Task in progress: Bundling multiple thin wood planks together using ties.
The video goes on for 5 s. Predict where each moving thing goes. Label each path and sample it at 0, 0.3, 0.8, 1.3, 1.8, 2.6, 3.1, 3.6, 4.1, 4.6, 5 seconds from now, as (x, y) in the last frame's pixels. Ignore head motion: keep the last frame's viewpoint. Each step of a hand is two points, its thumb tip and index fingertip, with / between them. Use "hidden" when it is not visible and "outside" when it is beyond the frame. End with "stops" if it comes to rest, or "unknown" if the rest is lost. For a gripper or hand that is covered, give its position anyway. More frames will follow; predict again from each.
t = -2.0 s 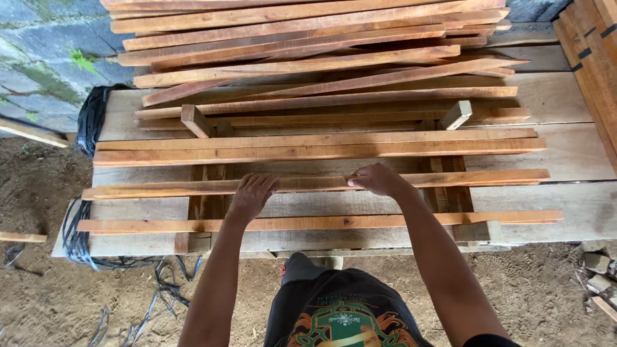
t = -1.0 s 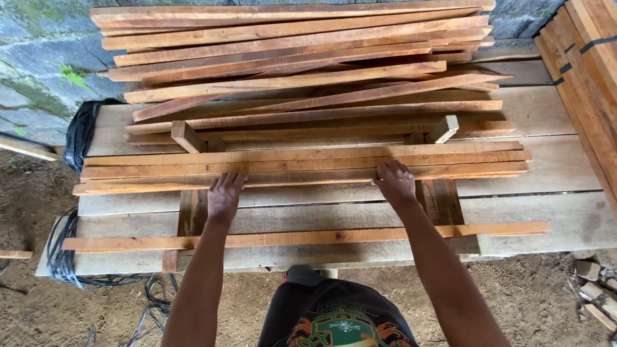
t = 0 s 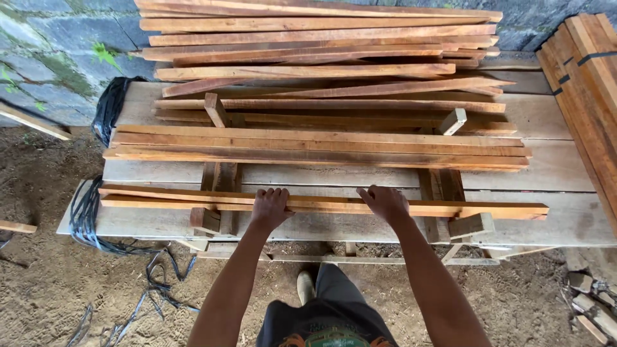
pair of thin orange wood planks with a dark knot: (323, 204) (321, 193) (324, 195) (324, 187) (327, 175) (322, 166) (322, 162) (327, 164) (333, 163) (347, 155) (356, 152)
pair of thin brown wood planks: (314, 158) (314, 158) (314, 158) (314, 158) (314, 158) (320, 155) (321, 153) (325, 154) (332, 152) (347, 145) (355, 142)
left hand: (289, 210)/(283, 197) (289, 204)/(284, 194) (282, 204)/(286, 189) (285, 186)/(284, 177) (265, 184)/(273, 175) (286, 180)/(287, 146) (286, 176)/(286, 143) (285, 178)/(284, 140) (381, 184)/(375, 146) (421, 181)/(421, 141) (424, 183)/(421, 142)
right hand: (359, 193)/(371, 203) (359, 205)/(365, 184) (365, 203)/(363, 189) (363, 189)/(373, 176) (379, 181)/(380, 177) (373, 179)/(374, 146) (365, 174)/(372, 147) (369, 179)/(371, 146) (437, 185)/(428, 145) (461, 180)/(472, 147) (462, 178)/(473, 146)

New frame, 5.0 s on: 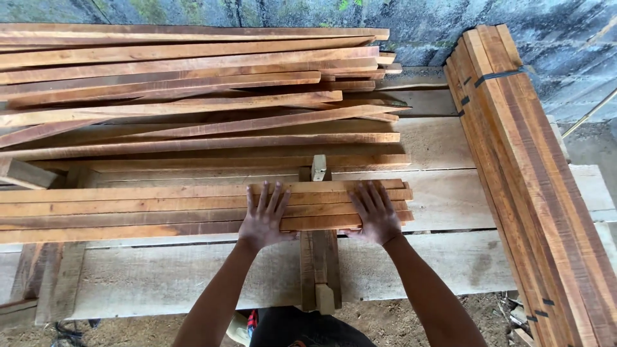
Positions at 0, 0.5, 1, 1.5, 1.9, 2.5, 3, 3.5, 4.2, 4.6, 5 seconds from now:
pair of thin orange wood planks with a dark knot: (169, 229) (167, 228) (188, 227) (194, 228) (195, 231) (202, 232) (180, 237) (180, 238) (160, 240) (153, 245) (143, 247)
pair of thin brown wood planks: (169, 217) (164, 217) (186, 215) (186, 216) (186, 219) (193, 221) (170, 226) stops
left hand: (300, 234)/(290, 189) (289, 235)/(289, 192) (176, 242)/(175, 199) (169, 239)/(162, 199) (166, 244)/(165, 202) (117, 255)/(135, 205) (50, 253)/(36, 220) (39, 257)/(35, 223) outside outside outside
right hand: (339, 227)/(347, 191) (351, 232)/(352, 185) (235, 235)/(237, 190) (232, 236)/(220, 196) (237, 238)/(224, 197) (198, 245)/(201, 197) (104, 252)/(104, 208) (101, 252)/(105, 207) (89, 244)/(83, 227) (82, 248)/(78, 231) (65, 253)/(60, 237)

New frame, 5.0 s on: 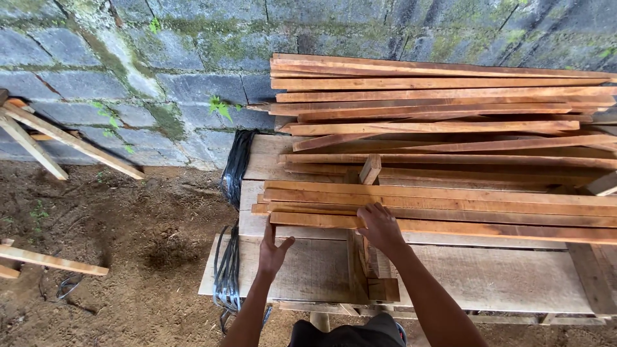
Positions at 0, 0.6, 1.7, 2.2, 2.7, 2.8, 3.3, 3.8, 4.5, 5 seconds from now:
left hand: (297, 240)/(270, 215) (277, 228)/(249, 214) (273, 235)/(258, 201) (274, 242)/(270, 204) (275, 240)/(273, 208) (276, 242)/(272, 208) (269, 222)/(258, 194) (273, 221)/(263, 193) (276, 224)/(271, 196) (274, 223)/(273, 193)
right hand: (361, 233)/(361, 218) (360, 217)/(361, 204) (362, 214)/(368, 202) (360, 215)/(365, 203) (358, 215)/(362, 202) (357, 215)/(362, 202) (355, 203)/(355, 190) (356, 203)/(361, 191) (359, 204)/(363, 194) (357, 202)/(360, 187)

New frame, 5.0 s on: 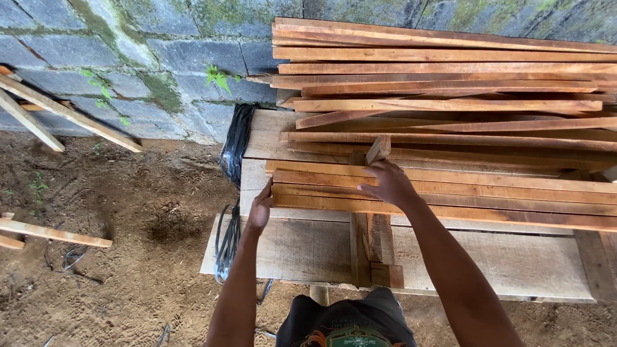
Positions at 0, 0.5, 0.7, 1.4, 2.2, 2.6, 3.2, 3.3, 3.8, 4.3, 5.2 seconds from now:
pair of thin orange wood planks with a dark knot: (477, 214) (477, 214) (477, 214) (477, 214) (477, 214) (477, 214) (469, 203) (477, 205) (483, 215) (485, 206) (489, 211)
pair of thin brown wood planks: (476, 201) (476, 201) (476, 201) (476, 201) (476, 201) (476, 201) (468, 192) (476, 194) (483, 203) (489, 196) (509, 205)
left hand: (275, 206)/(273, 176) (269, 191)/(264, 169) (267, 191)/(265, 171) (264, 187)/(266, 169) (273, 189)/(274, 171) (329, 193)/(322, 164) (331, 196)/(326, 169) (331, 195)/(328, 168) (376, 218)/(350, 176) (432, 214)/(409, 173) (400, 215)/(405, 182)
right hand: (361, 187)/(364, 171) (347, 179)/(346, 167) (350, 180)/(349, 170) (356, 180)/(361, 174) (354, 178)/(359, 175) (376, 195)/(384, 173) (399, 189)/(406, 177) (402, 189)/(409, 177) (447, 224)/(462, 187) (490, 219)/(509, 182) (541, 222)/(531, 186)

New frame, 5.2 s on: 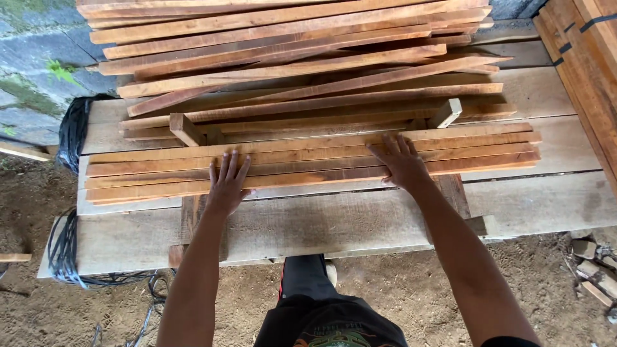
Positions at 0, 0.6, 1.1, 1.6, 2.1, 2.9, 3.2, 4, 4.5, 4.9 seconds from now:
pair of thin orange wood planks with a dark knot: (314, 177) (317, 179) (318, 184) (314, 195) (314, 195) (317, 207) (315, 217) stops
left hand: (252, 191)/(249, 157) (260, 190)/(260, 173) (259, 191)/(254, 180) (254, 208)/(253, 195) (253, 208)/(253, 190) (241, 217)/(241, 202) (238, 231)/(238, 216) (243, 212)/(236, 217) stops
right hand: (386, 180)/(369, 146) (378, 173)/(410, 169) (419, 171)/(407, 172) (415, 188)/(405, 184) (378, 200)/(378, 181) (392, 210)/(390, 198) (389, 218)/(387, 205) (379, 199)/(386, 201) stops

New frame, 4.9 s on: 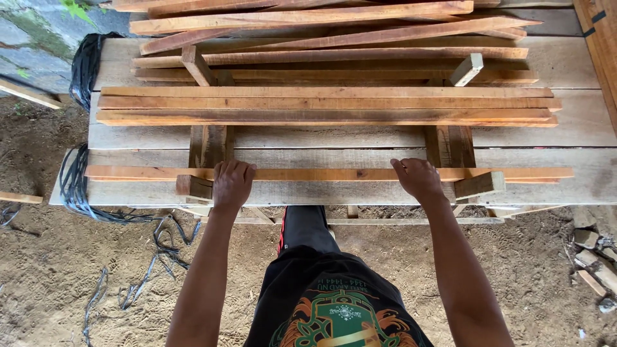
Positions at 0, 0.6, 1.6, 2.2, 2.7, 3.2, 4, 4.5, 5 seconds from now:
pair of thin orange wood planks with a dark knot: (328, 174) (327, 174) (325, 172) (335, 149) stops
pair of thin brown wood planks: (326, 117) (326, 117) (326, 117) (332, 99) (343, 99) (341, 102) (336, 105) (334, 116) (337, 125)
left hand: (255, 166)/(249, 170) (255, 167)/(249, 171) (255, 165)/(249, 170) (258, 119)/(254, 116) (263, 123)/(263, 111) (259, 136)/(262, 118) (263, 143)/(259, 126) (264, 129)/(256, 133) (259, 136)/(256, 144)
right hand: (394, 164)/(398, 169) (394, 165)/(398, 168) (394, 163)/(397, 168) (418, 108)/(407, 123) (438, 115)/(420, 116) (425, 113)/(430, 123) (384, 136)/(392, 126) (390, 130)/(398, 134) (390, 139)/(395, 148)

